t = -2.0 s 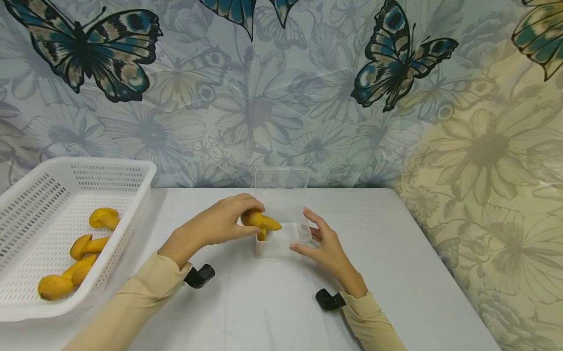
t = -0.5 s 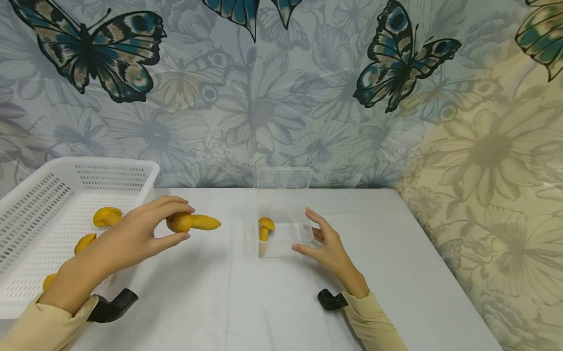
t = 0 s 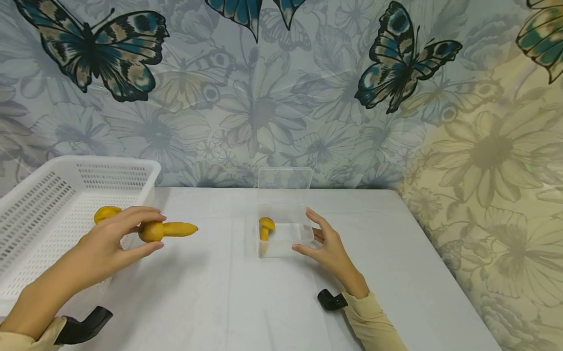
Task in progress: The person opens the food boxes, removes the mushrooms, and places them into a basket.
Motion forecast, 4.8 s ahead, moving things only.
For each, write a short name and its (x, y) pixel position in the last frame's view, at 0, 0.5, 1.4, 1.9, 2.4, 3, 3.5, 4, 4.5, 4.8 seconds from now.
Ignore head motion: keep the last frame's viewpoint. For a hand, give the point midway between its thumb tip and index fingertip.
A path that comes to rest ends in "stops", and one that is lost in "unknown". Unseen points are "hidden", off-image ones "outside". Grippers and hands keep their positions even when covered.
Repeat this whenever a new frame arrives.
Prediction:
slender yellow mushroom: (166, 230) (132, 234) (77, 240) (70, 253) (58, 263) stops
left hand: (169, 237) (131, 240) (77, 242) (73, 256) (64, 255) (84, 249) (110, 246) (155, 244) (187, 243) (200, 239)

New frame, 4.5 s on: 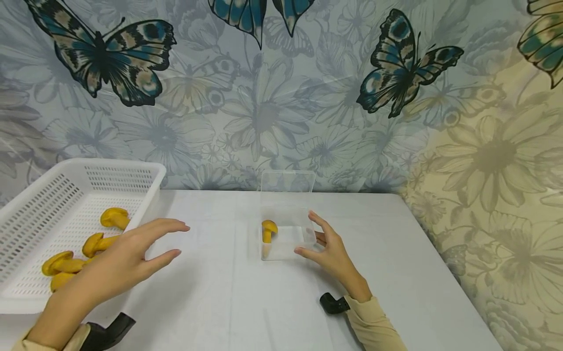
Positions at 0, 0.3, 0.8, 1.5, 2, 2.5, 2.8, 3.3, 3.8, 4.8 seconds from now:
left hand: (191, 243) (204, 240) (229, 232) (261, 226) (280, 225) (290, 226) (292, 230) (290, 233) stops

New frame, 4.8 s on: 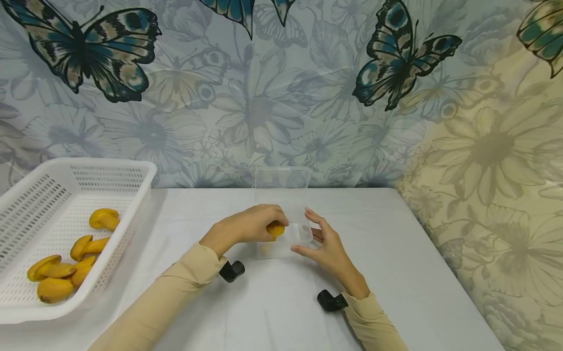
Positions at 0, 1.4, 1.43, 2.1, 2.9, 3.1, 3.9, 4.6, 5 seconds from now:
thick-stemmed yellow mushroom: (274, 231) (258, 222) (256, 222) (230, 223) (189, 221) (175, 223) (103, 230) (61, 235) (57, 239)
left hand: (288, 233) (268, 220) (267, 220) (238, 220) (192, 219) (177, 222) (101, 232) (53, 231) (52, 234)

